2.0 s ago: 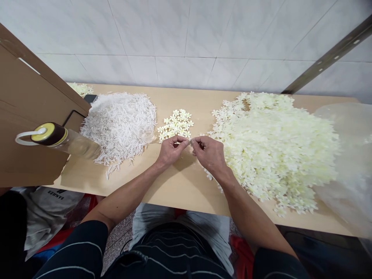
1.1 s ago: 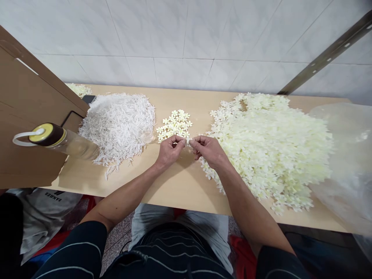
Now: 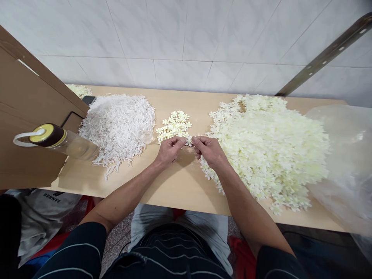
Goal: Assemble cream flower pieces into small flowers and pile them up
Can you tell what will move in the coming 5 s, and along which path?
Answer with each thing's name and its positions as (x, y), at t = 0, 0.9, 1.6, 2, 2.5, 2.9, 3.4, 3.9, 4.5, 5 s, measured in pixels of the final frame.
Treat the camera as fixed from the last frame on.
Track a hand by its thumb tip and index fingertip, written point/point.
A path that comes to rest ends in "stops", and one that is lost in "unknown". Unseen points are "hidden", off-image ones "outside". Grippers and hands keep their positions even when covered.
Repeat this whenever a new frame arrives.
cream flower piece: (189, 142) (186, 141) (186, 140) (189, 144) (188, 144) (190, 145) (191, 151) (191, 151) (188, 143) (199, 159)
left hand: (187, 139)/(187, 143) (186, 139)/(182, 142) (185, 138)/(183, 142) (188, 142)/(186, 144) (185, 140)/(184, 143) (186, 138)/(187, 144) (190, 143)/(188, 146) (192, 145)/(190, 145) (186, 142)/(186, 143) (200, 159)/(201, 158)
right hand: (191, 137)/(193, 147) (195, 138)/(197, 142) (194, 152)/(200, 157) (192, 143)/(191, 148) (190, 142)/(193, 148) (193, 138)/(199, 150) (188, 143)/(197, 156) (189, 144)/(197, 156) (193, 147)/(199, 154) (206, 136)/(210, 150)

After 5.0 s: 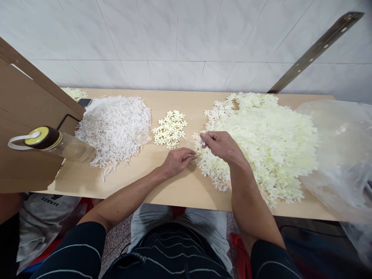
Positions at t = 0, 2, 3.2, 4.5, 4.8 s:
cream flower piece: hidden (186, 144) (190, 137) (190, 134) (187, 135)
left hand: (195, 156)/(197, 155) (179, 116)/(190, 121) (190, 136)/(189, 138) (192, 138)/(187, 136) (190, 137)/(186, 139)
right hand: (200, 133)/(205, 147) (184, 147)/(184, 148) (190, 138)/(192, 143) (195, 131)/(194, 138) (198, 130)/(199, 135)

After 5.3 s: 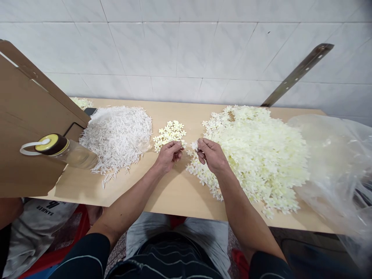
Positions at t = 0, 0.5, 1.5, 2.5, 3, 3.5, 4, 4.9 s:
right hand: (197, 140)/(200, 151) (191, 154)/(192, 158) (187, 147)/(190, 152) (191, 142)/(195, 153) (189, 143)/(190, 150) (187, 146)/(187, 152) (188, 145)/(192, 154) (186, 147)/(189, 142)

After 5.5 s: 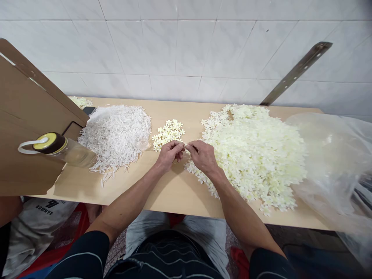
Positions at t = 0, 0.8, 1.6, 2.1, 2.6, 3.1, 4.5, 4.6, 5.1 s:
right hand: (186, 144)/(186, 149) (188, 143)/(184, 143) (195, 137)/(192, 142) (189, 144)/(182, 136) (186, 143)/(187, 146) (189, 143)/(189, 144) (190, 144)/(188, 148) (190, 145)/(187, 148) (191, 144)/(190, 146)

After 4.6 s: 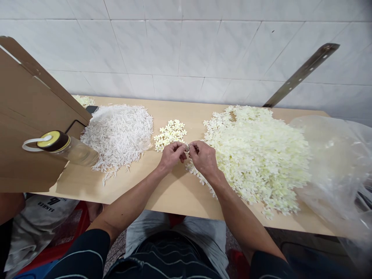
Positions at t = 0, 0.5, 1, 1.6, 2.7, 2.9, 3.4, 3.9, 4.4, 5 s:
right hand: (192, 145)/(189, 149) (193, 145)/(192, 147) (197, 143)/(195, 145) (189, 147)/(190, 146) (193, 146)/(197, 143) (192, 146)/(198, 143) (190, 147)/(192, 152) (188, 147)/(191, 152) (190, 143)/(195, 155) (191, 142)/(194, 153)

